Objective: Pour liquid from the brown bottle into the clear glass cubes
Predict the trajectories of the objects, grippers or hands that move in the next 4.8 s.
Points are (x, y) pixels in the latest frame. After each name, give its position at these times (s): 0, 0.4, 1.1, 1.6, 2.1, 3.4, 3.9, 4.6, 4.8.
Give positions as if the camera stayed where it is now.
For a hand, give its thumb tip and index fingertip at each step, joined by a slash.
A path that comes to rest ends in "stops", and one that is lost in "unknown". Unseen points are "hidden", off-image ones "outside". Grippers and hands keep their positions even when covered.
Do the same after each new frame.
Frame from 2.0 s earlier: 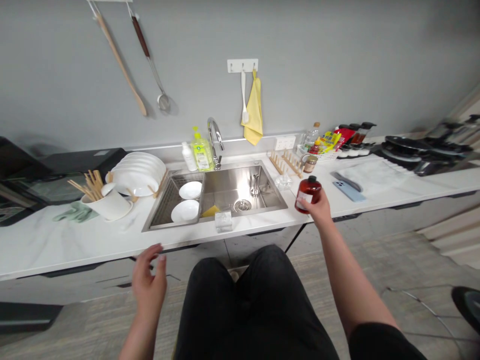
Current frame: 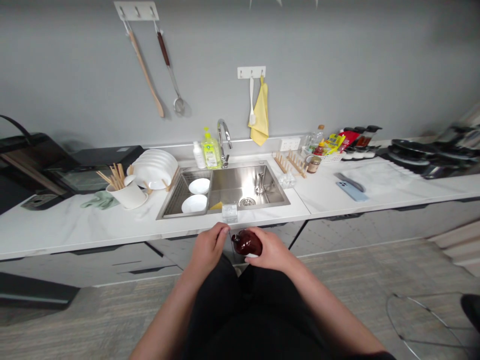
brown bottle with white label: (247, 244) (273, 213) (267, 204) (267, 204) (267, 203) (242, 183) (242, 185) stops
small black bottle cap: hidden (168, 221) (146, 217) (150, 215) stops
clear glass cube bottle: (229, 213) (229, 213) (229, 213) (229, 213) (231, 213) (226, 180) stops
left hand: (227, 229)/(230, 233) (167, 216)/(166, 220) (153, 215)/(149, 215) (206, 215)/(201, 207) (237, 221)/(228, 199) (230, 186)/(222, 177) (230, 188)/(224, 178) stops
right hand: (248, 260)/(243, 233) (264, 220)/(271, 203) (258, 211)/(266, 196) (258, 211)/(266, 196) (258, 212)/(265, 197) (240, 191)/(240, 180) (241, 194)/(240, 183) stops

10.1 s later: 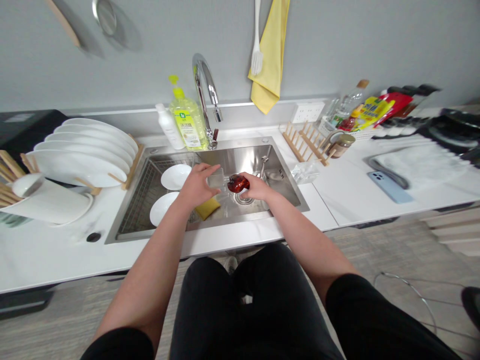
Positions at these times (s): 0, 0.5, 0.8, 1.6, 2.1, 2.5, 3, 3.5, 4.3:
brown bottle with white label: (239, 184) (238, 184) (238, 184) (238, 183) (238, 182) (239, 180) (239, 179) (240, 178) (245, 172)
clear glass cube bottle: (216, 180) (216, 180) (217, 180) (218, 175) (219, 173) (221, 171) (223, 169) (225, 165) (235, 155)
left hand: (220, 189)/(221, 167) (220, 189)/(221, 165) (220, 189)/(221, 165) (220, 186)/(223, 162) (221, 185)/(224, 160) (222, 184)/(226, 159) (222, 181)/(228, 157) (224, 179)/(233, 154) (229, 165)/(242, 144)
right hand: (242, 197)/(235, 179) (241, 197)/(235, 179) (241, 197)/(235, 179) (240, 195)/(235, 176) (240, 195)/(235, 175) (240, 194)/(236, 175) (239, 194)/(237, 174) (239, 192)/(238, 172) (239, 186)/(242, 163)

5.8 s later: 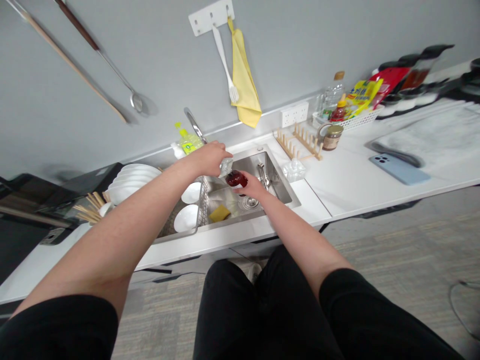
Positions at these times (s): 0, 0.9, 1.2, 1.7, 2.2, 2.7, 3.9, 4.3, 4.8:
brown bottle with white label: (236, 180) (236, 179) (237, 179) (237, 179) (237, 180) (237, 182) (292, 192) (322, 184) (323, 178)
clear glass cube bottle: (226, 166) (229, 166) (230, 165) (230, 166) (231, 166) (221, 168) (208, 209) stops
left hand: (218, 170)/(233, 159) (221, 169)/(237, 159) (223, 169)/(239, 159) (223, 168)/(237, 161) (224, 168)/(237, 161) (218, 178)/(228, 159) (213, 212)/(201, 201) (217, 213)/(204, 201) (217, 214)/(204, 201)
right hand: (233, 191)/(234, 173) (233, 191)/(234, 172) (233, 191)/(234, 171) (232, 191)/(234, 171) (232, 192)/(234, 172) (233, 194)/(233, 175) (280, 200)/(293, 184) (310, 188)/(325, 175) (315, 184)/(344, 166)

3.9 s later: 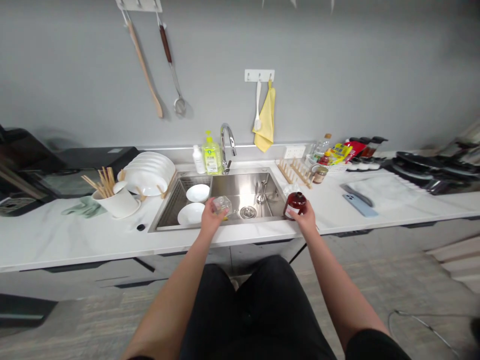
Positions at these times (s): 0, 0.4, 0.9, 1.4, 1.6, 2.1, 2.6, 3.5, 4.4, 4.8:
brown bottle with white label: (295, 205) (316, 204) (316, 199) stops
clear glass cube bottle: (222, 207) (224, 208) (225, 208) (234, 230) (233, 237) (243, 229) (243, 230) (248, 267) (253, 288) (253, 285)
small translucent white cap: hidden hidden hidden hidden hidden hidden (119, 226) (229, 267) (234, 288) (240, 291)
left hand: (227, 210)/(216, 199) (230, 212)/(218, 200) (230, 212)/(218, 199) (240, 242)/(230, 220) (227, 252)/(224, 226) (130, 223)/(122, 221) (127, 223)/(120, 224) (236, 260)/(236, 256) (247, 281)/(236, 269) (239, 288)/(247, 259)
right hand: (286, 209)/(296, 199) (308, 204)/(318, 198) (312, 202)/(330, 194) (240, 247)/(243, 218) (232, 249)/(235, 223) (240, 239)/(243, 220) (240, 241)/(243, 221) (239, 276)/(242, 246) (237, 296)/(243, 258) (240, 294)/(244, 256)

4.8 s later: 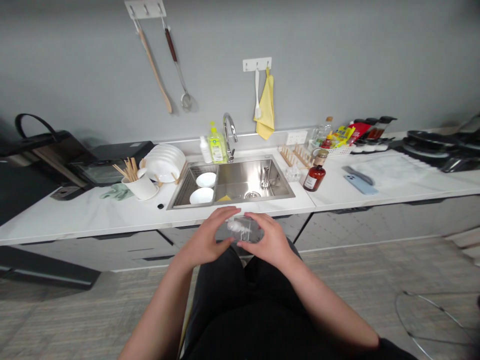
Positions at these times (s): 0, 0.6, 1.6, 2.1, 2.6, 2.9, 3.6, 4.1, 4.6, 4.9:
clear glass cube bottle: (246, 230) (246, 229) (249, 227) (242, 230) (178, 212) (134, 212) (145, 206) stops
small translucent white cap: (233, 225) (234, 223) (237, 219) (237, 217) (167, 212) (125, 212) (137, 203) stops
clear glass cube bottle: (293, 174) (293, 174) (293, 174) (293, 174) (293, 174) (293, 174) (293, 174) (285, 173) (276, 173) (249, 200)
left hand: (236, 235)/(242, 213) (234, 229)/(234, 208) (244, 227)/(234, 207) (238, 230)/(235, 209) (181, 213)/(168, 206) (145, 208)/(126, 209) (227, 202)/(225, 193) (226, 201)/(224, 194) (225, 201)/(224, 193) (245, 207)/(243, 194)
right hand: (238, 243)/(241, 215) (238, 242)/(242, 215) (236, 240)/(245, 213) (240, 239)/(242, 215) (244, 220)/(243, 207) (257, 205)/(257, 202) (273, 187)/(276, 182) (285, 174)/(295, 158) (269, 179)/(281, 157) (247, 209)/(252, 180)

